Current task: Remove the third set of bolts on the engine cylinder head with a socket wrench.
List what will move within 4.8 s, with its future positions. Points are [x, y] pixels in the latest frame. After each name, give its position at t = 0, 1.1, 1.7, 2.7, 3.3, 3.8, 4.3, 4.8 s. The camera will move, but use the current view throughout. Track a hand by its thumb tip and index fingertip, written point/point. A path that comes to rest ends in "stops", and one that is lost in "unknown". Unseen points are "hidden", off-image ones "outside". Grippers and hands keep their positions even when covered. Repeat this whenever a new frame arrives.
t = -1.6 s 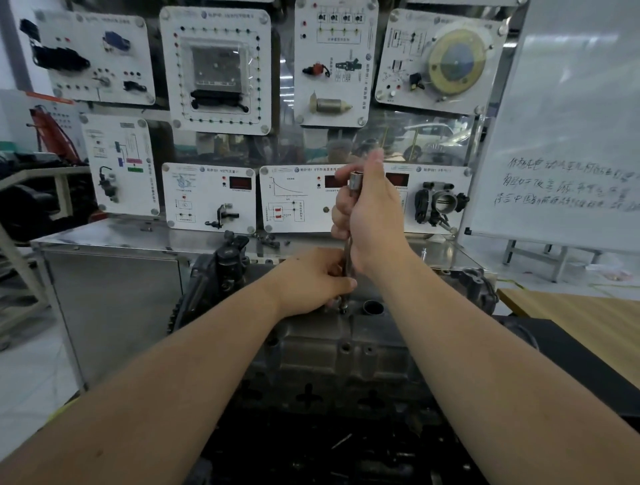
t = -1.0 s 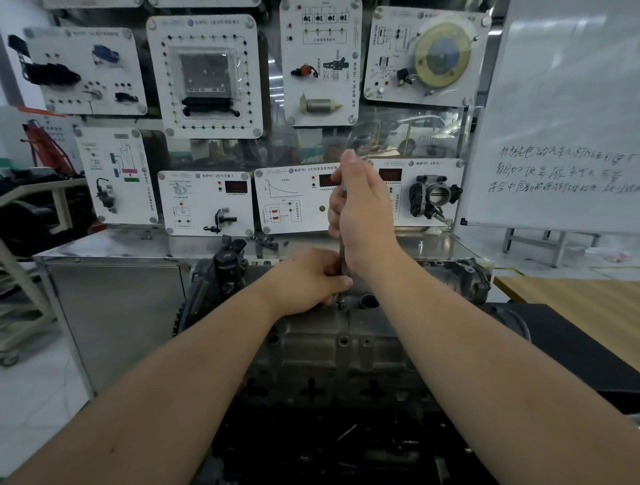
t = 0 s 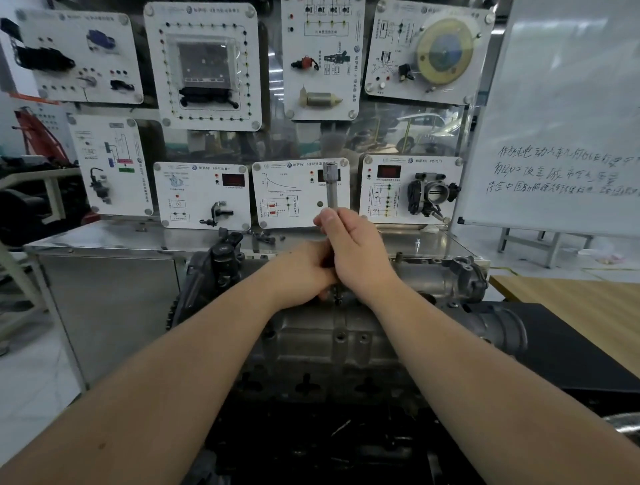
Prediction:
right hand: [327, 211]/[316, 227] [337, 211]/[326, 225] [331, 212]/[345, 245] [331, 209]/[335, 235] [336, 209]/[328, 231] [337, 210]/[329, 226] [337, 208]/[336, 218] [338, 208]/[338, 217]

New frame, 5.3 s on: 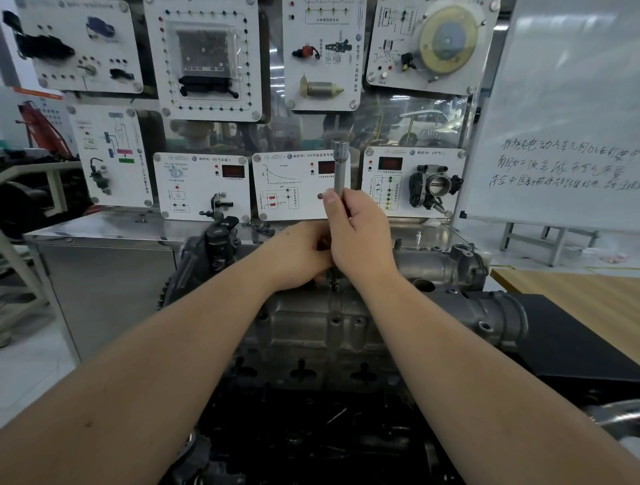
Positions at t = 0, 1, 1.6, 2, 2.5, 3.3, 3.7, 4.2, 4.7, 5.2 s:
right hand: [329, 190]/[336, 220] [331, 190]/[327, 201] [335, 190]/[325, 200] [328, 190]/[329, 207] [327, 193]/[328, 202] [330, 194]/[317, 205] stops

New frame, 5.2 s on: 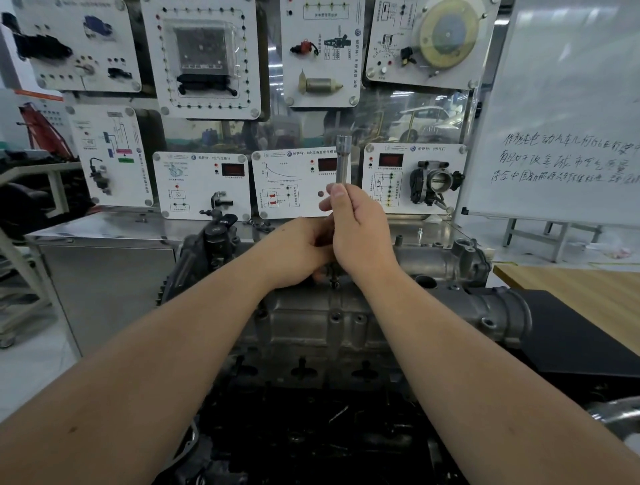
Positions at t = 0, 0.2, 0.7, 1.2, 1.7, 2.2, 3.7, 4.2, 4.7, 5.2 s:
left hand: [338, 249]/[351, 251] [342, 252]/[352, 249] [336, 253]/[349, 252] [341, 249]/[353, 246] [340, 248]/[352, 243] [340, 249]/[352, 246] [334, 248]/[347, 251] [339, 244]/[355, 248] [336, 246]/[343, 253] [336, 247]/[341, 259]
right hand: [335, 185]/[320, 202] [326, 188]/[333, 211] [321, 189]/[326, 210] [330, 185]/[331, 209] [327, 187]/[325, 202] [329, 187]/[325, 206] [324, 187]/[323, 206] [331, 185]/[318, 204] [339, 182]/[324, 201] [324, 185]/[333, 208]

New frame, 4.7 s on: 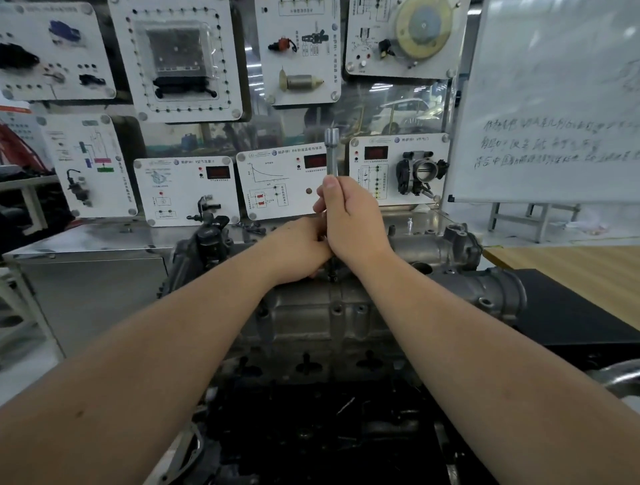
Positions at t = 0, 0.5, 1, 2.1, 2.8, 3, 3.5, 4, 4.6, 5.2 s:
left hand: [332, 241]/[339, 248] [332, 242]/[337, 254] [336, 244]/[345, 242] [339, 244]/[347, 239] [339, 241]/[352, 239] [341, 242]/[348, 239] [338, 239]/[346, 239] [337, 241]/[345, 240] [336, 243]/[346, 245] [337, 239]/[351, 240]
right hand: [330, 177]/[316, 197] [315, 181]/[326, 203] [309, 185]/[314, 200] [317, 178]/[320, 188] [330, 180]/[326, 205] [330, 179]/[327, 160] [330, 178]/[319, 177] [324, 182]/[315, 180] [318, 186]/[320, 208] [332, 182]/[320, 183]

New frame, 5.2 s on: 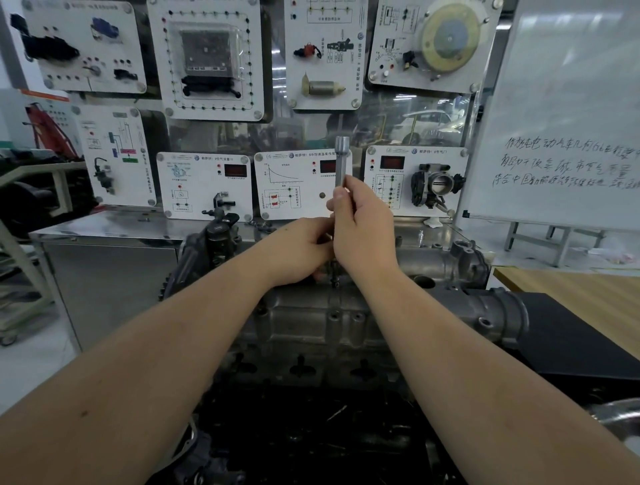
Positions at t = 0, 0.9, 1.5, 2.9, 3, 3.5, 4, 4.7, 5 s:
left hand: [341, 244]/[354, 246] [340, 246]/[352, 246] [342, 246]/[353, 250] [339, 248]/[351, 248] [338, 251]/[350, 251] [338, 250]/[349, 251] [332, 252]/[344, 256] [337, 248]/[350, 250] [335, 249]/[350, 250]
right hand: [341, 187]/[329, 188] [338, 187]/[328, 191] [337, 188]/[329, 177] [332, 186]/[325, 182] [324, 190]/[323, 205] [331, 189]/[327, 206] [328, 190]/[323, 203] [333, 188]/[323, 187] [340, 188]/[335, 174]

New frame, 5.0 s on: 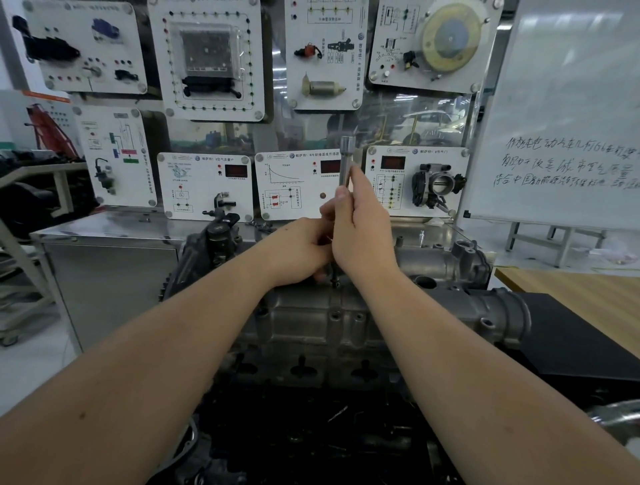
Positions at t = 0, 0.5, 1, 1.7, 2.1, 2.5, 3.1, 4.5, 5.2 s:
right hand: [341, 187]/[335, 173] [342, 187]/[346, 165] [338, 189]/[334, 175] [328, 187]/[323, 191] [335, 190]/[333, 177] [338, 189]/[337, 175] [334, 189]/[338, 170] [337, 188]/[338, 175] [330, 192]/[328, 187]

